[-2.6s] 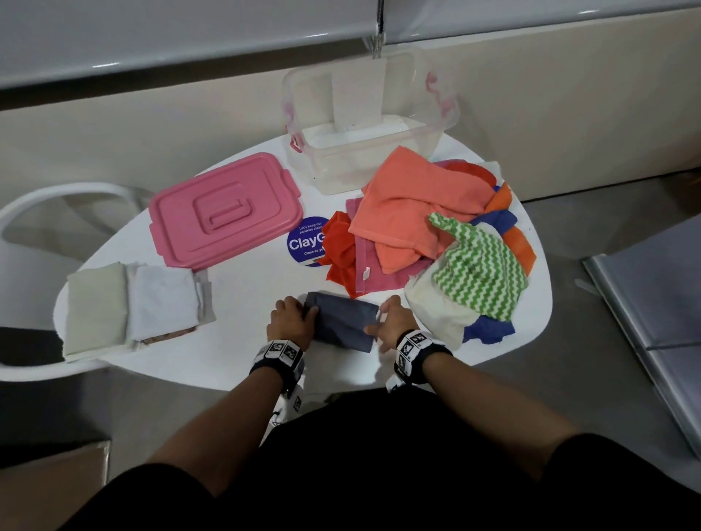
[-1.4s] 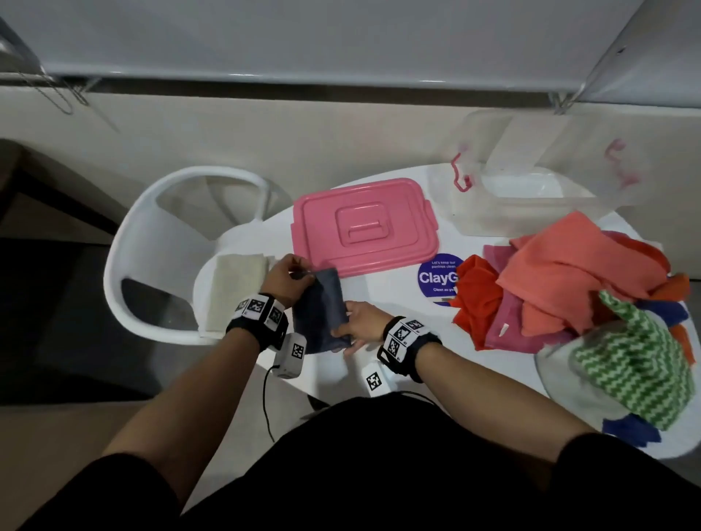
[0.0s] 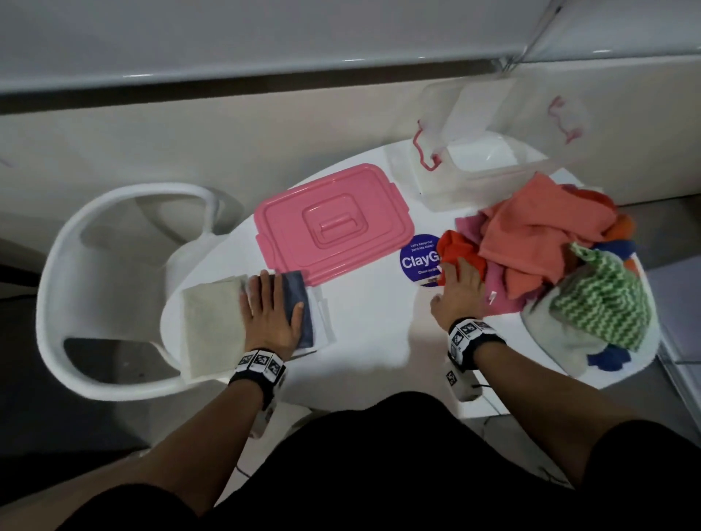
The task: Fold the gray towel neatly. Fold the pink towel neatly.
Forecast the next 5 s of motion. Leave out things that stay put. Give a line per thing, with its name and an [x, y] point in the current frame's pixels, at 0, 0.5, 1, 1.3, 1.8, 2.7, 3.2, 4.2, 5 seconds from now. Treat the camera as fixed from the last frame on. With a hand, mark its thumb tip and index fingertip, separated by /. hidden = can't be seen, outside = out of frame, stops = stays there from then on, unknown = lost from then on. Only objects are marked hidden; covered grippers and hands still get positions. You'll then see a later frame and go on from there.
coral pink towel: [541, 224] [541, 224] [541, 224] [549, 221] [522, 171] [388, 224] [434, 264] [406, 351] [410, 351]
left hand: [300, 304]/[277, 278] [450, 298]/[439, 284] [521, 254]/[502, 251] [557, 235]/[545, 217] [621, 69]/[608, 45] [381, 148]/[370, 177] [383, 259]/[395, 260] [347, 332]/[343, 342] [351, 337]/[341, 331]
right hand: [439, 304]/[444, 272] [461, 338]/[459, 310] [555, 292]/[557, 279] [545, 279]/[559, 244] [619, 211]/[613, 211] [481, 225]/[476, 221] [542, 275]/[540, 280] [479, 338]/[476, 341] [475, 331]/[486, 330]

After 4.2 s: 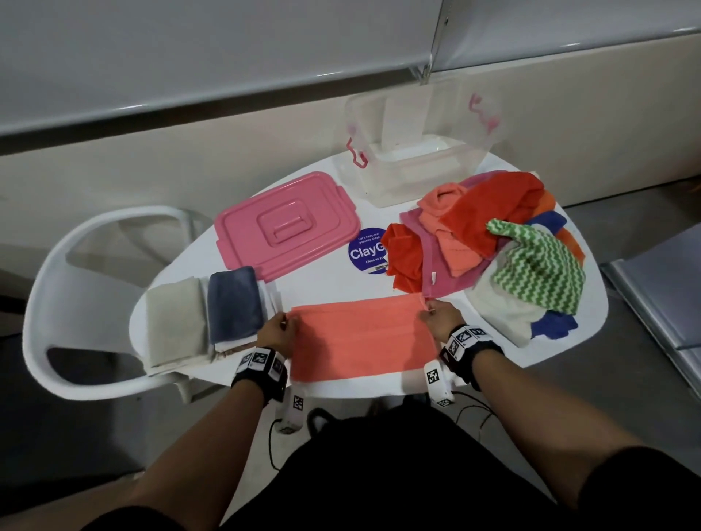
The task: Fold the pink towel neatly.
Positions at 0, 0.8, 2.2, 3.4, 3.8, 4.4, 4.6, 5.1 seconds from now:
coral pink towel: [361, 337] [365, 336] [371, 342] [386, 336] [382, 327] [380, 337] stops
left hand: [294, 316]/[294, 327] [298, 321]/[292, 318] [334, 344]/[315, 346] [359, 324]/[356, 294] [354, 354]/[347, 353] [358, 355]/[350, 358] [355, 349]/[347, 356] [347, 341]/[338, 348]
right hand: [421, 314]/[419, 318] [416, 307]/[428, 306] [419, 344]/[411, 318] [385, 358]/[391, 349] [386, 373]/[388, 348] [400, 365]/[400, 355] [393, 357]/[396, 356] [405, 357]/[405, 354]

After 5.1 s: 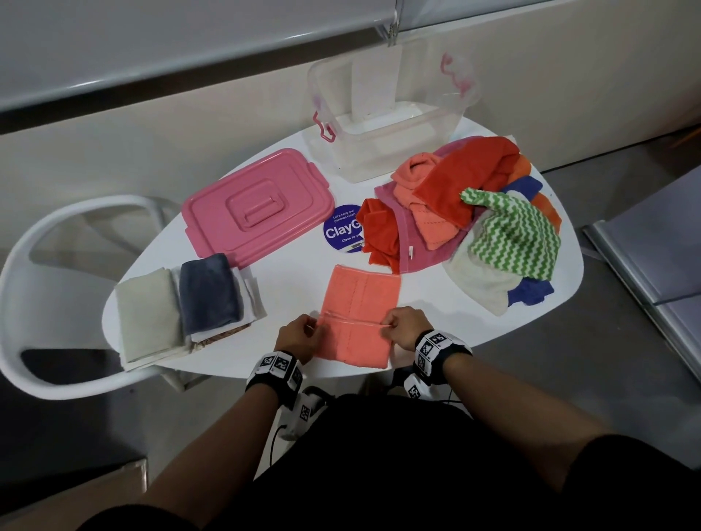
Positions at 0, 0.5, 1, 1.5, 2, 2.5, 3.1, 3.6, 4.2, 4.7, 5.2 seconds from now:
coral pink towel: [357, 315] [359, 312] [358, 295] [358, 300] [362, 304] [366, 317] [245, 319] [132, 312] [140, 300] [143, 305] [146, 309]
left hand: [325, 322]/[317, 330] [326, 364]/[340, 334] [341, 300]/[333, 297] [325, 284]/[318, 298] [335, 288]/[311, 303] [361, 290]/[339, 291] [221, 297]/[242, 305] [115, 286]/[116, 295] [157, 292]/[147, 267] [171, 299]/[162, 274] [303, 235]/[300, 231]
right hand: [384, 334]/[383, 331] [382, 353]/[367, 344] [386, 309]/[385, 309] [385, 285]/[389, 282] [387, 289]/[400, 277] [351, 308]/[346, 302] [243, 276]/[246, 288] [149, 314]/[158, 276] [181, 283]/[177, 260] [191, 289]/[193, 259] [387, 225]/[393, 206]

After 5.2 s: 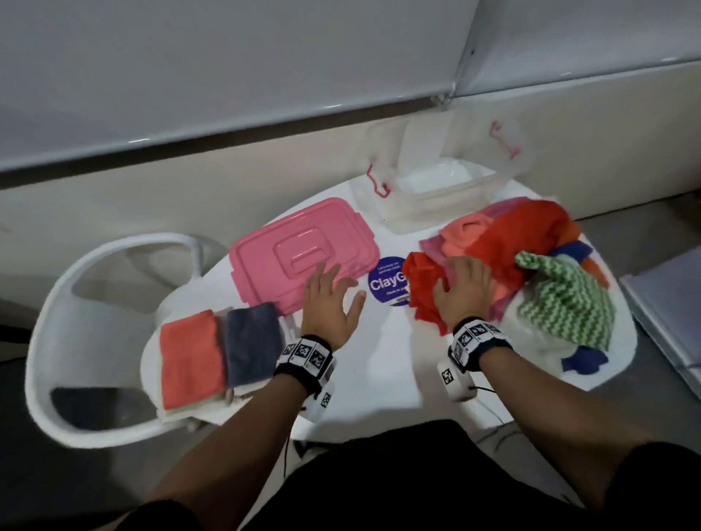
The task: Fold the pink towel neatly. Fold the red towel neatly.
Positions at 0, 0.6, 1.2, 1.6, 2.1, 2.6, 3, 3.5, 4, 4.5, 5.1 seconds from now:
red towel: [519, 234] [514, 229] [450, 226] [394, 259] [381, 297] [397, 358] [395, 362] [395, 369] stops
left hand: [361, 295]/[354, 288] [498, 269]/[483, 227] [472, 179]/[494, 195] [361, 180]/[376, 196] [296, 283]/[306, 289] [320, 314]/[320, 310] [323, 352]/[332, 354] [343, 406]/[335, 391] [344, 410]/[342, 385] [347, 414]/[339, 379] [373, 389]/[355, 345]
right hand: [440, 286]/[446, 267] [520, 251]/[518, 247] [508, 205]/[520, 199] [467, 214]/[460, 214] [469, 284]/[471, 277] [477, 309]/[463, 308] [474, 359]/[463, 352] [460, 384]/[469, 396] [476, 404]/[465, 383] [474, 400]/[468, 374] [444, 393]/[448, 341]

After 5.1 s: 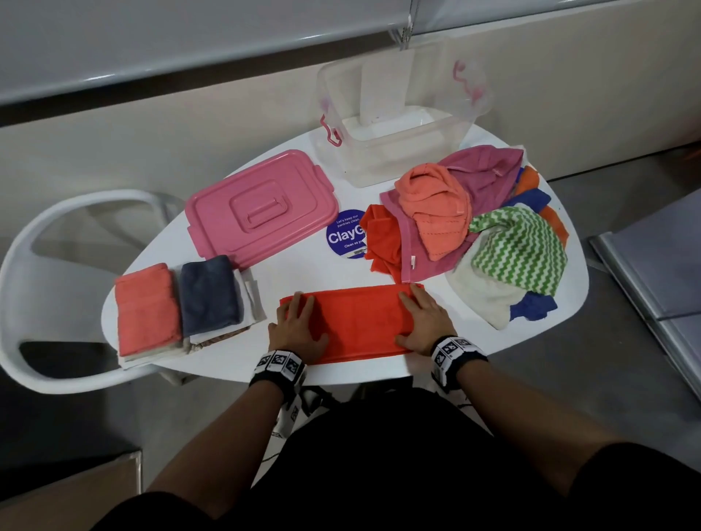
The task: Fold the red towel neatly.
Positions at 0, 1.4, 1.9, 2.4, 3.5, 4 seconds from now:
red towel: [356, 322] [349, 331] [365, 325] [376, 326] [403, 317] [406, 327]
left hand: [327, 336]/[311, 296] [300, 325]/[294, 322] [327, 306]/[324, 288] [337, 319]/[325, 317] [385, 301]/[375, 291] [394, 312]/[370, 306]
right hand: [395, 339]/[403, 291] [378, 324]/[384, 319] [353, 331]/[353, 325] [369, 337]/[369, 324] [432, 318]/[428, 314] [430, 320]/[420, 317]

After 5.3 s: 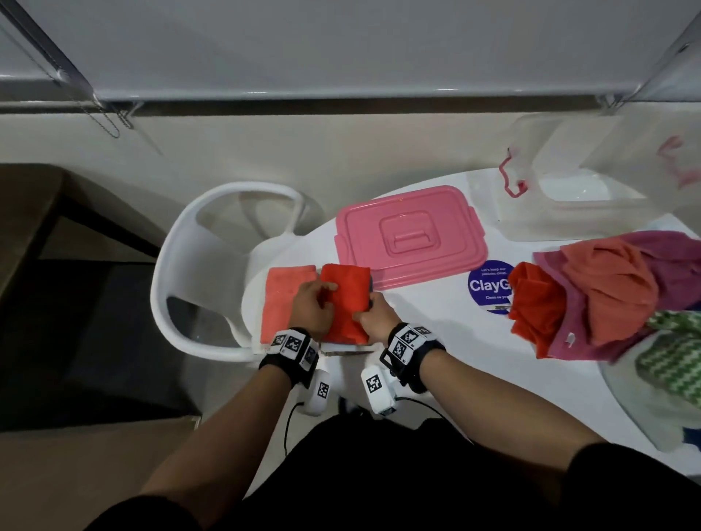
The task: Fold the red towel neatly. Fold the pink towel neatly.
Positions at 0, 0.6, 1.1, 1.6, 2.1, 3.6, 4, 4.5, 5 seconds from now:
coral pink towel: [610, 286] [610, 286] [610, 286] [612, 284] [616, 287] [499, 314] [550, 319] [509, 377] [493, 389]
left hand: [325, 307]/[336, 290] [372, 310]/[365, 280] [389, 308]/[375, 274] [565, 326]/[557, 306] [602, 307]/[580, 271] [489, 300]/[489, 297] [472, 301]/[472, 301] [461, 311]/[461, 308] [442, 387]/[427, 375]
right hand: [353, 314]/[360, 298] [421, 329]/[417, 317] [490, 355]/[492, 342] [618, 322]/[665, 315] [645, 306]/[650, 315] [564, 299]/[557, 291] [640, 318]/[638, 307] [622, 341]/[620, 352] [589, 437]/[579, 423]

